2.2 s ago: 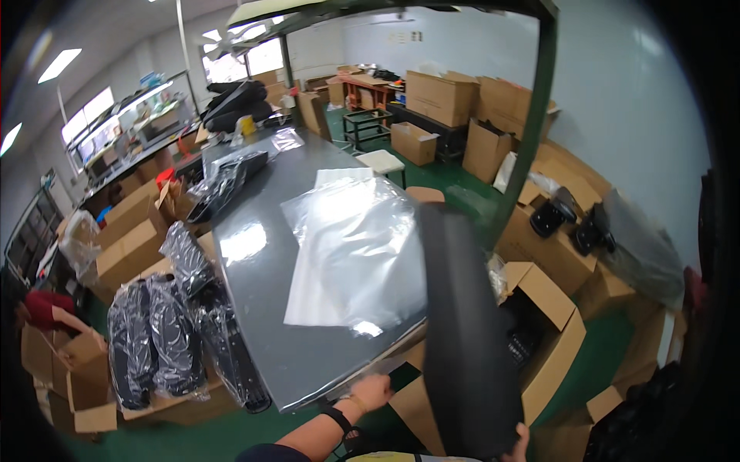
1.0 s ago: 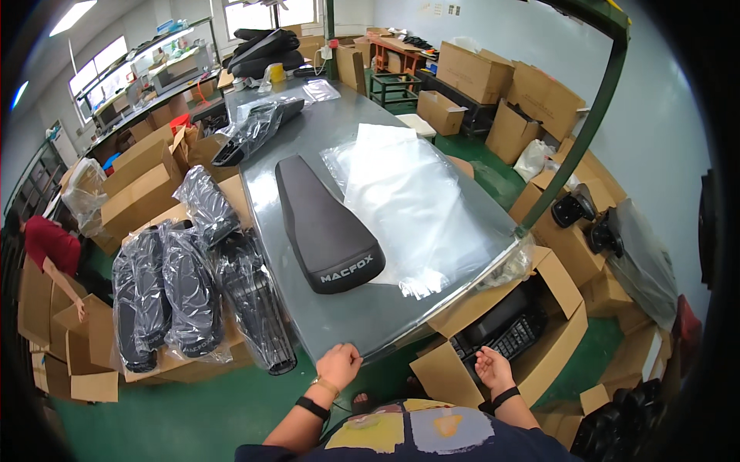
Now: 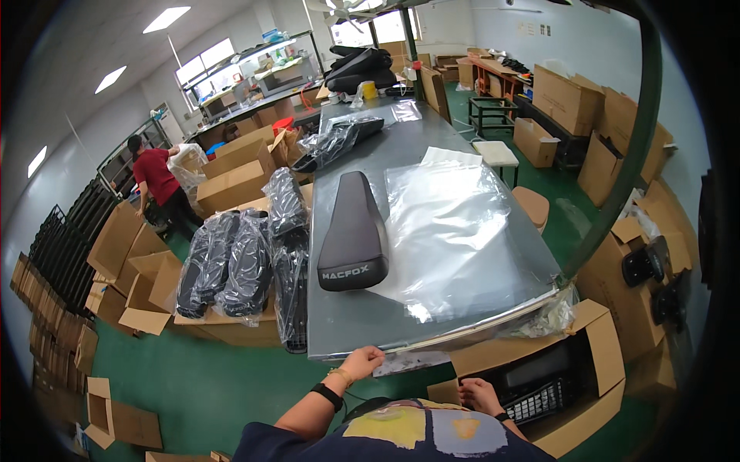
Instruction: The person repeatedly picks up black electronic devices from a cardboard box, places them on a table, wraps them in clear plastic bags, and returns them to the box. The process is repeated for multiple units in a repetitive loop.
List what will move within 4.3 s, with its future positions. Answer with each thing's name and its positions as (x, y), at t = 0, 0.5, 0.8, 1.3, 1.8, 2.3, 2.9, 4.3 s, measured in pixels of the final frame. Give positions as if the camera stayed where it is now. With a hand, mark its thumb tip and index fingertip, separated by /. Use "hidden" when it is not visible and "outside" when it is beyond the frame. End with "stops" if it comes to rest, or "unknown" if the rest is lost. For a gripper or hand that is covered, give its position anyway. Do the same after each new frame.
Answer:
black MACFOX bike seat: (351, 233) (351, 233) (351, 233) (368, 231) (356, 267) (346, 318) (401, 391) (628, 445)
left hand: (382, 358)/(382, 356) (354, 302)/(356, 294) (365, 299)/(368, 285) (368, 272)/(375, 276) (349, 345)/(346, 325) (342, 411)/(350, 397) (391, 420)/(403, 412) unknown
right hand: (467, 384)/(465, 381) (482, 387)/(480, 385) (475, 389)/(473, 386) (480, 395)/(478, 391) (436, 357)/(423, 352) (361, 381)/(379, 350) outside/(417, 438) unknown

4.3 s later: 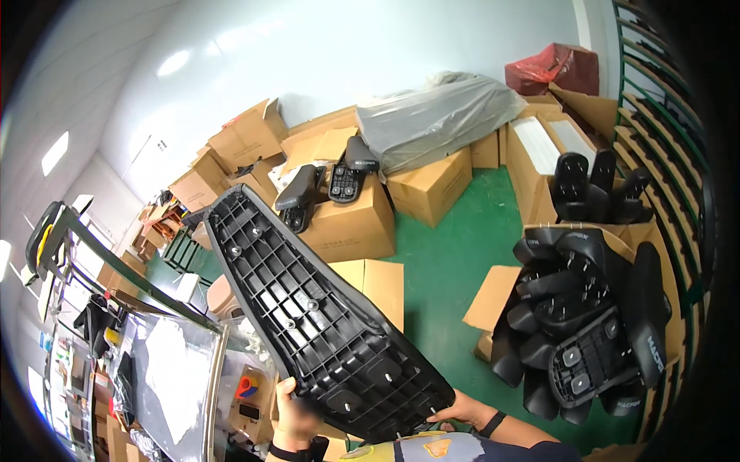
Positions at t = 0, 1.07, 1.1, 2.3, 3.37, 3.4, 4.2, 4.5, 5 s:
black MACFOX bike seat: (324, 323) (334, 191) (330, 189) (324, 185) stops
black MACFOX bike seat: (322, 346) (322, 346) (322, 346) (322, 346) (322, 346) (322, 346) (322, 346) (321, 349) (310, 328)
left hand: (289, 379)/(312, 363) (308, 325)/(315, 322) (307, 324)/(314, 322) (328, 322)/(334, 327) (420, 452)/(424, 452) (427, 458)/(431, 458) (473, 419)/(477, 422) (451, 438)/(454, 441) outside
right hand: (429, 421)/(420, 388) (350, 223)/(344, 225) (345, 217)/(340, 220) (334, 219)/(340, 209) (379, 311)/(381, 313) (385, 324)/(387, 326) (330, 376)/(347, 381) (328, 369)/(339, 382) (321, 315)/(323, 327)

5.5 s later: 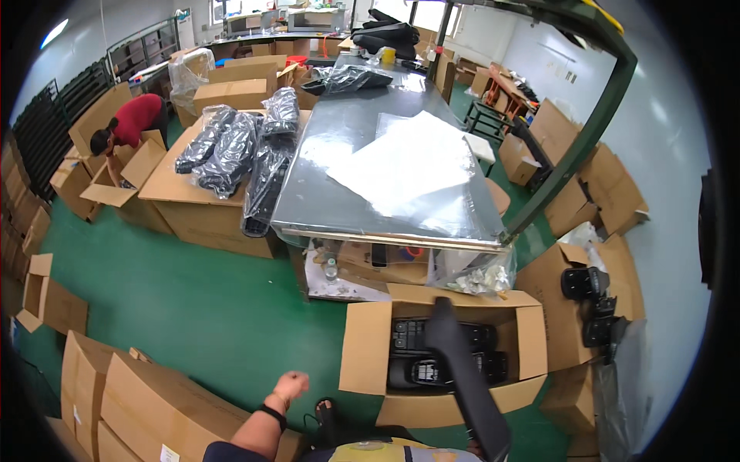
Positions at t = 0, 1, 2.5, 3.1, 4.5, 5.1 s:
black MACFOX bike seat: (468, 379) (280, 397) (343, 132) (343, 132) (343, 132) (350, 124)
left hand: (308, 375)/(307, 377) (189, 417)/(199, 415) (304, 256)/(314, 222) (308, 261)/(320, 223) (322, 251)/(315, 220) (341, 163)/(346, 135)
right hand: (496, 425)/(480, 433) (407, 333)/(394, 319) (322, 306)/(330, 301) (330, 330)/(335, 329) (418, 334)/(416, 337) (417, 327)/(418, 330)

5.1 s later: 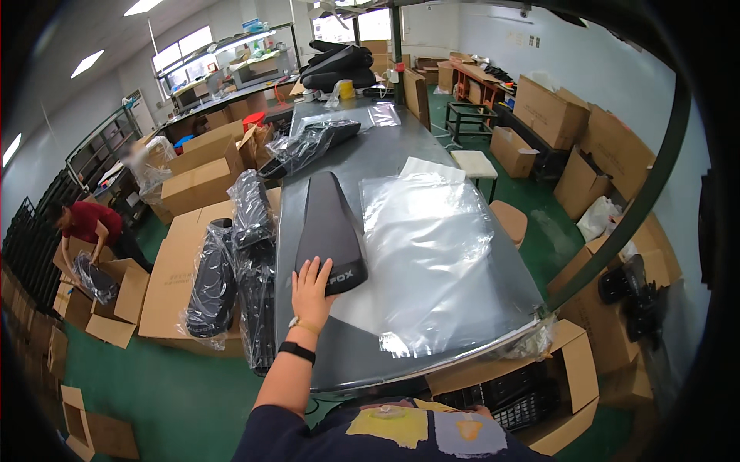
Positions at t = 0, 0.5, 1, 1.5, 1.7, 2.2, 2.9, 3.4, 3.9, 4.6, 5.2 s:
left hand: (335, 294)/(331, 261) (360, 336)/(368, 328) (329, 361)/(320, 347) stops
right hand: (464, 412)/(465, 411) (467, 411)/(469, 411) (476, 416)/(477, 416) (475, 419)/(476, 419) (472, 423)/(473, 425) (464, 422)/(466, 420) (465, 416)/(462, 413) (440, 322)/(428, 322) (361, 252)/(359, 270) (369, 272)/(367, 274) (429, 367)/(426, 371)

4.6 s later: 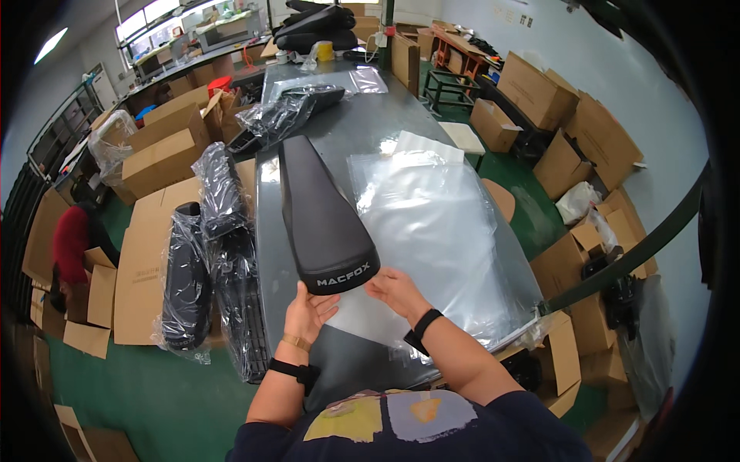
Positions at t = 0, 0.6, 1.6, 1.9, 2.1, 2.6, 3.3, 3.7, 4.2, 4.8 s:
black MACFOX bike seat: (324, 217) (319, 220) (319, 220) (319, 220) (319, 220) (319, 220) (309, 214) (338, 187) (434, 304) (551, 458)
left hand: (302, 282)/(323, 288) (323, 332)/(328, 333) (321, 333)/(325, 333) (324, 326)/(329, 324) (344, 301)/(344, 287) (289, 307)/(281, 291) (257, 253)/(282, 246) (259, 246)/(258, 246) (322, 317)/(309, 279) outside
right hand: (374, 274)/(370, 273) (435, 367)/(431, 370) (433, 362)/(430, 371) (436, 360)/(434, 368) (433, 358)/(431, 366) (436, 359)/(433, 368) (426, 377)/(424, 383) (412, 408)/(409, 407) (420, 437)/(417, 436) outside

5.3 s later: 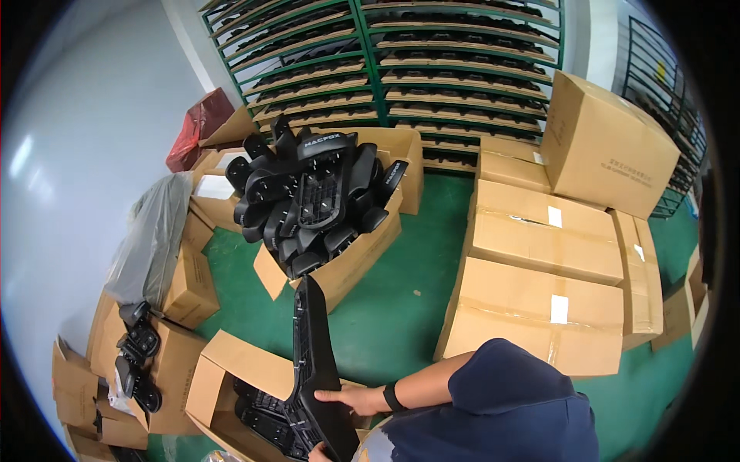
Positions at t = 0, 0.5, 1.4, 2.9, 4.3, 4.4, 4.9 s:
black MACFOX bike seat: (318, 370) (327, 381) (256, 373) (182, 245) (219, 172) (234, 182) (233, 159)
left hand: (346, 450)/(320, 440) (342, 438)/(332, 419) (316, 446)/(327, 439) (177, 285)/(183, 288) (208, 197)/(213, 196) (219, 209)/(224, 212) (222, 215)/(226, 218)
right hand: (316, 392)/(318, 402) (355, 372)/(358, 378) (280, 378)/(281, 378) (186, 275)/(188, 277) (208, 202)/(213, 206) (202, 208)/(208, 211) (212, 265)/(220, 268)

